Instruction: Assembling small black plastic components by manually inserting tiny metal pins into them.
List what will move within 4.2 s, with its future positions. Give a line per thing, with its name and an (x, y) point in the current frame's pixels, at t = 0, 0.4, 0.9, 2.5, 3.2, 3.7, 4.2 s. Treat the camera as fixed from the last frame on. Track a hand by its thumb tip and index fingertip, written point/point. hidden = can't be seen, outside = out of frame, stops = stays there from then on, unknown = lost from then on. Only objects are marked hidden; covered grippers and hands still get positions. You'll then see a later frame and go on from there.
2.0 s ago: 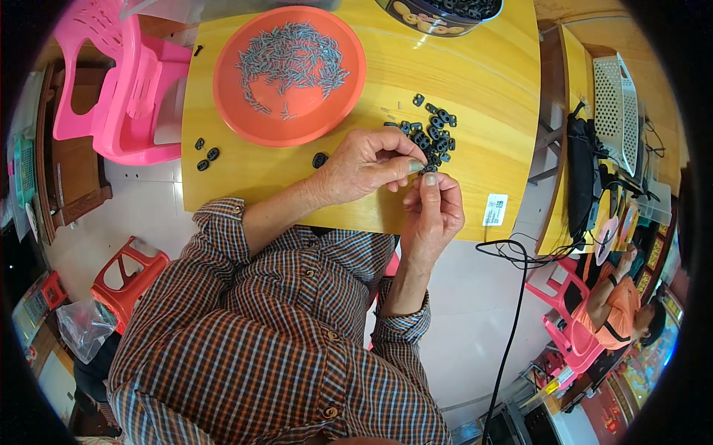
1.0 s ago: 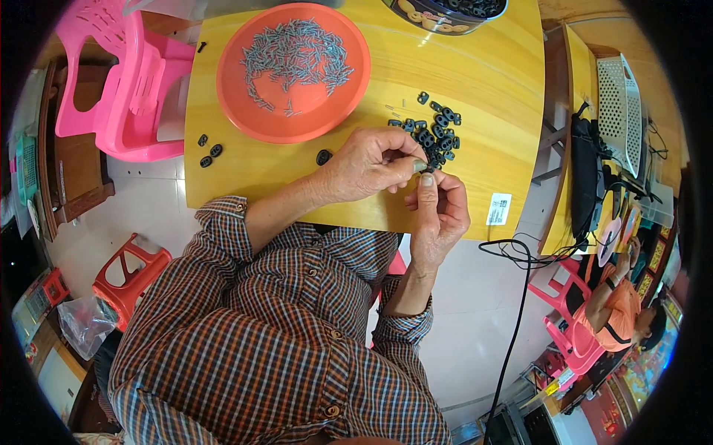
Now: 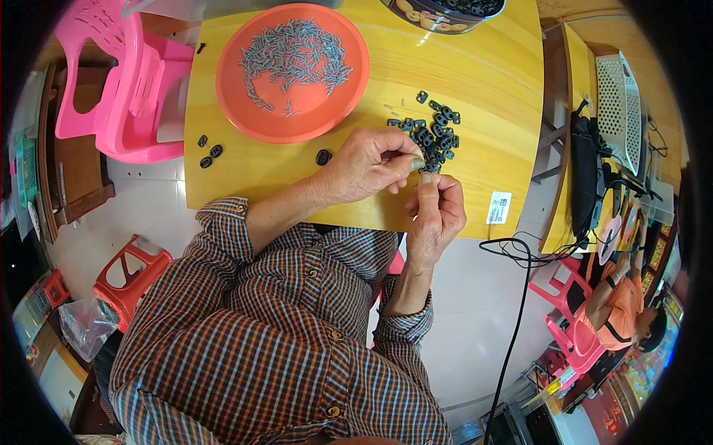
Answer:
small black plastic insert: (428, 170) (429, 169) (432, 168) hidden (458, 171) stops
left hand: (415, 159)/(417, 162) (416, 158)/(418, 164) (414, 150)/(419, 155) (413, 138)/(416, 129) (420, 162)/(438, 151) (411, 165)/(436, 152) (419, 167)/(431, 148)

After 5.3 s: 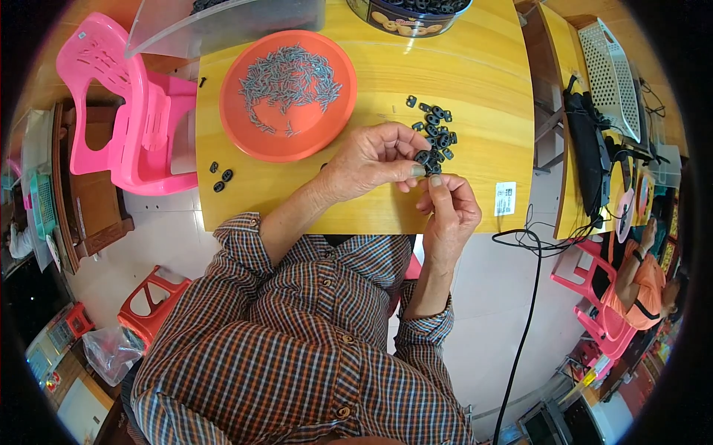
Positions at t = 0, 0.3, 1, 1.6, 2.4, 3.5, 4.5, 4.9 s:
small black plastic insert: (435, 171) (434, 171) (433, 172) (432, 172) (422, 181) (421, 180) (421, 186) (417, 177)
black oval plastic shell: (422, 158) (423, 159) (423, 163) (424, 168) (419, 178) (419, 177) (418, 184) (415, 175)
left hand: (417, 169)/(425, 149) (417, 169)/(425, 149) (418, 176)/(426, 154) (417, 177)/(426, 160) (412, 186)/(423, 171) (413, 185)/(423, 170) (412, 190)/(424, 176) (408, 185)/(418, 168)
right hand: (439, 178)/(433, 180) (438, 180)/(434, 181) (435, 179)/(430, 182) (434, 180)/(429, 183) (428, 188)/(425, 192) (430, 184)/(425, 188) (424, 187)/(422, 187) (427, 183)/(420, 181)

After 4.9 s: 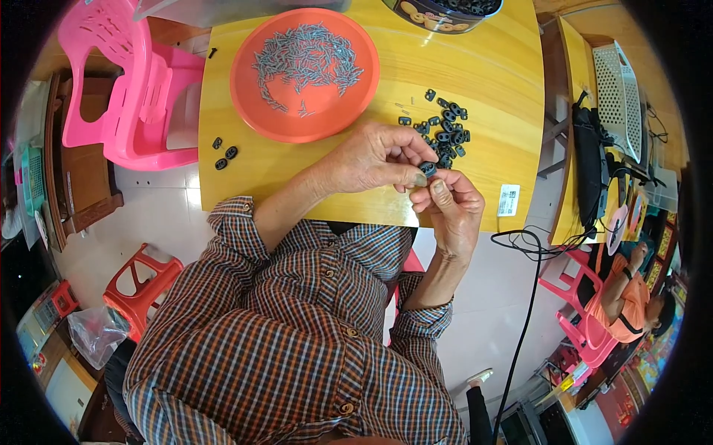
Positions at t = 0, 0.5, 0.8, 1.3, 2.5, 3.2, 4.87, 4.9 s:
black oval plastic shell: (428, 169) (424, 168) (396, 170) (373, 174) hidden hidden (367, 168) (367, 168)
left hand: (421, 178)/(432, 162) (420, 178)/(430, 161) (393, 124)/(402, 107) (382, 105)/(389, 94) (390, 130)/(395, 115) (406, 157)/(414, 153) (405, 107)/(403, 102) (405, 108)/(403, 103)
right hand: (439, 178)/(432, 175) (435, 175)/(426, 177) (414, 174)/(410, 179) (385, 180)/(387, 186) (410, 130)/(418, 122) (438, 159)/(430, 161) (435, 164)/(431, 168) (435, 164)/(431, 168)

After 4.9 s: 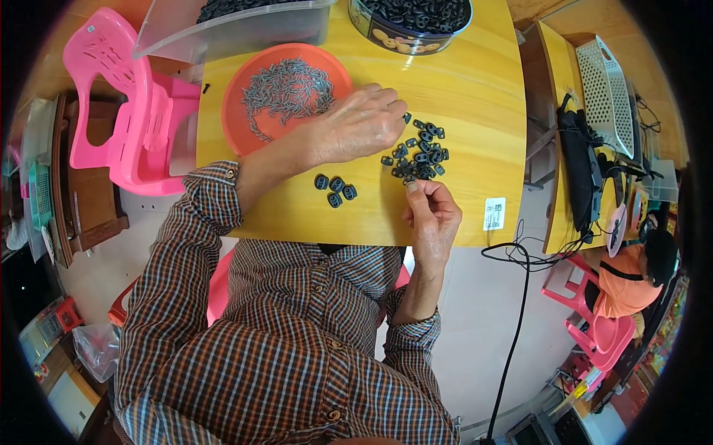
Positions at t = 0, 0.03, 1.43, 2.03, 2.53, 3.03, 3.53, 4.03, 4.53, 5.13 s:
small black plastic insert: (409, 180) (409, 180) (428, 174) (420, 177) stops
left hand: (383, 131)/(381, 127) (384, 132)/(381, 128) (408, 178)/(414, 175) (401, 173)/(410, 169) (398, 173)/(406, 170) (395, 177)/(404, 173) (398, 177)/(406, 173) (398, 175)/(407, 173) (401, 174)/(408, 173) (404, 171)/(409, 177)
right hand: (414, 184)/(411, 188) (414, 184)/(411, 188) (432, 181)/(430, 177) (424, 184)/(421, 181) (419, 184)/(419, 184) (417, 187)/(416, 190) stops

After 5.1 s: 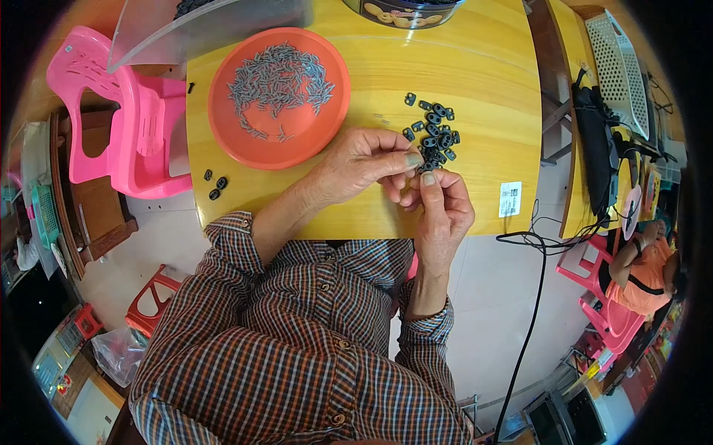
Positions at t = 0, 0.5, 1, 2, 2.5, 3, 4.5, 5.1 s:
small black plastic insert: (426, 169) (426, 169) (426, 169) (435, 168) (451, 168) (465, 168) (452, 166) (445, 171)
left hand: (411, 159)/(417, 164) (411, 159)/(417, 164) (410, 163)/(414, 163) (411, 154)/(417, 155) (428, 144)/(450, 139) (434, 143)/(441, 137) (421, 162)/(433, 143) (415, 158)/(431, 140)

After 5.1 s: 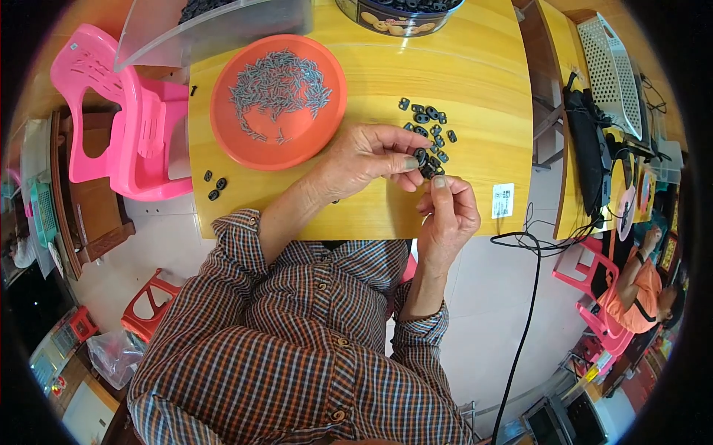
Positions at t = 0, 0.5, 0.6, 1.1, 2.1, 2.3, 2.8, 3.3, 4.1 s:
small black plastic insert: (438, 172) (433, 171) (431, 171) (433, 171) (428, 171) (428, 171) (426, 173) (422, 176) (421, 183)
black oval plastic shell: (421, 157) (421, 157) (420, 158) (419, 157) (421, 164) (422, 165) (422, 168) (418, 173) (420, 182)
left hand: (409, 161)/(425, 143) (410, 163)/(427, 146) (409, 165)/(427, 146) (409, 162)/(424, 147) (413, 170)/(427, 155) (413, 170)/(427, 156) (410, 172)/(426, 159) (405, 176)/(423, 166) (407, 183)/(425, 177)
right hand: (443, 180)/(439, 184) (439, 180)/(435, 183) (437, 179)/(432, 182) (438, 179)/(433, 182) (431, 176)/(426, 180) (432, 177)/(427, 180) (431, 180)/(425, 182) (427, 183)/(423, 184) (425, 184)/(420, 191)

